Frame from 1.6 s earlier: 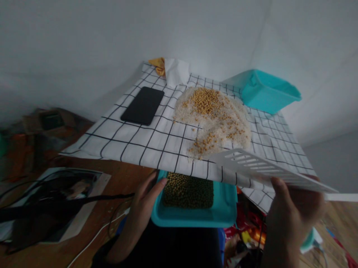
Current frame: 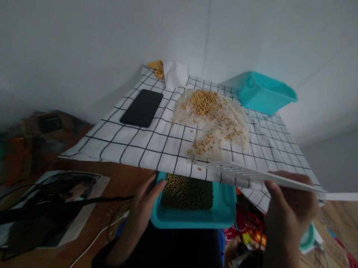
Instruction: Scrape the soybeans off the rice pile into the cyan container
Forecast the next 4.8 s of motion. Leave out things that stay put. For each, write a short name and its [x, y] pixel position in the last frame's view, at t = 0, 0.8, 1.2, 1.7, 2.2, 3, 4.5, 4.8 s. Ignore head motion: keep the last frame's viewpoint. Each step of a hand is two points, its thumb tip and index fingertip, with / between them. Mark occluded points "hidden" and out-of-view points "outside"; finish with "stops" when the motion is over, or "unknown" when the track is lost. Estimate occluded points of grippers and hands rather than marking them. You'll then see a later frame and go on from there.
white slotted plastic scraper: [262, 176] [255, 140] [244, 138] [250, 148] [246, 152] hidden [268, 175] [276, 185]
right hand: [265, 178]/[277, 184] [264, 146]/[274, 150] [252, 144]/[259, 149] [261, 154]/[270, 157] [259, 157]/[269, 160] unknown

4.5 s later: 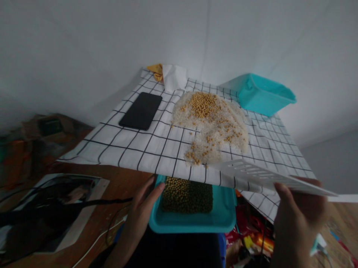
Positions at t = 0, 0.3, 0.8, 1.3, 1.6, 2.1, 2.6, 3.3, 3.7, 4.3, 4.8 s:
white slotted plastic scraper: [267, 177] [275, 188] [260, 171] [262, 178] [255, 163] [253, 165] [255, 173] [254, 172] [255, 176] [259, 158] [254, 163]
right hand: [274, 182]/[286, 185] [277, 187]/[289, 192] [264, 174]/[275, 179] [267, 179]/[278, 183] [262, 169]/[274, 175] [260, 171]/[271, 175] [259, 177]/[271, 180] [260, 176]/[271, 180] [259, 178]/[271, 182] [265, 165]/[278, 171] [261, 167]/[273, 171]

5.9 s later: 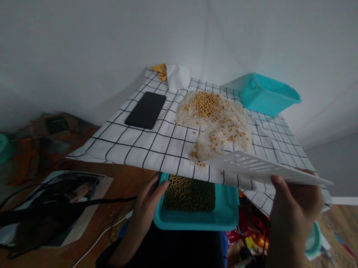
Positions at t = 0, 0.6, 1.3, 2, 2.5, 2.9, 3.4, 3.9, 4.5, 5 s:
white slotted plastic scraper: [266, 168] [274, 182] [256, 167] [265, 174] [266, 176] [270, 182] [262, 172] [268, 180] [267, 175] [266, 180]
right hand: [270, 174]/[282, 178] [282, 189]/[292, 191] [263, 174]/[274, 179] [272, 179]/[283, 183] [271, 181]/[283, 184] [273, 185]/[286, 189] [265, 177]/[278, 180] [270, 183]/[284, 187] [271, 180]/[284, 185] [266, 182]/[279, 187]

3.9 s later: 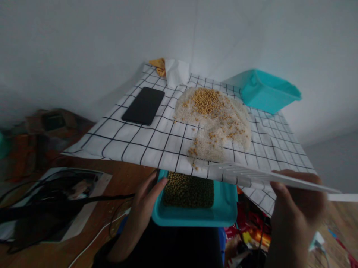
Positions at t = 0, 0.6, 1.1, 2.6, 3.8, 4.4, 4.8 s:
white slotted plastic scraper: [267, 176] [266, 172] [265, 177] [252, 162] [261, 164] [261, 178] [259, 173]
right hand: [270, 180]/[284, 184] [271, 177]/[284, 182] [266, 179]/[279, 184] [255, 171]/[266, 175] [264, 171]/[276, 175] [267, 181]/[279, 186] [261, 176]/[274, 181]

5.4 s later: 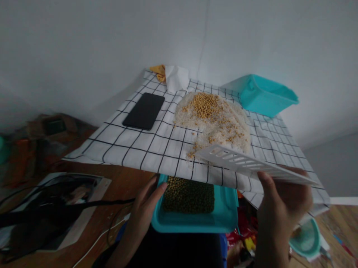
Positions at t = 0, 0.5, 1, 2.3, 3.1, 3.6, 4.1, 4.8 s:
white slotted plastic scraper: [252, 164] [252, 170] [252, 184] [253, 184] [250, 164] [256, 163] [248, 166] [251, 168]
right hand: [257, 169]/[268, 175] [256, 175]/[269, 180] [256, 182]/[269, 189] [259, 182]/[271, 189] [256, 169]/[267, 175] [263, 170]/[273, 177] [254, 170]/[264, 177] [257, 173]/[267, 179]

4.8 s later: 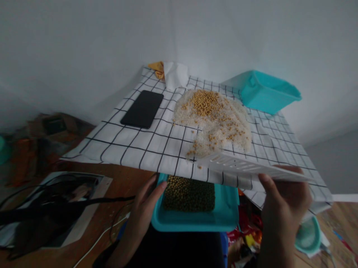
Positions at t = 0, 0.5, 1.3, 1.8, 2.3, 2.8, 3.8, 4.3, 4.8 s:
white slotted plastic scraper: [252, 166] [251, 164] [243, 160] [244, 161] [240, 162] [244, 163] [241, 159] [238, 162] [258, 161]
right hand: [258, 172]/[268, 177] [257, 171]/[267, 177] [250, 168]/[260, 174] [253, 169]/[262, 175] [248, 169]/[258, 175] [252, 169]/[262, 176] [249, 168]/[259, 174] [247, 168]/[257, 173] [263, 169]/[277, 175]

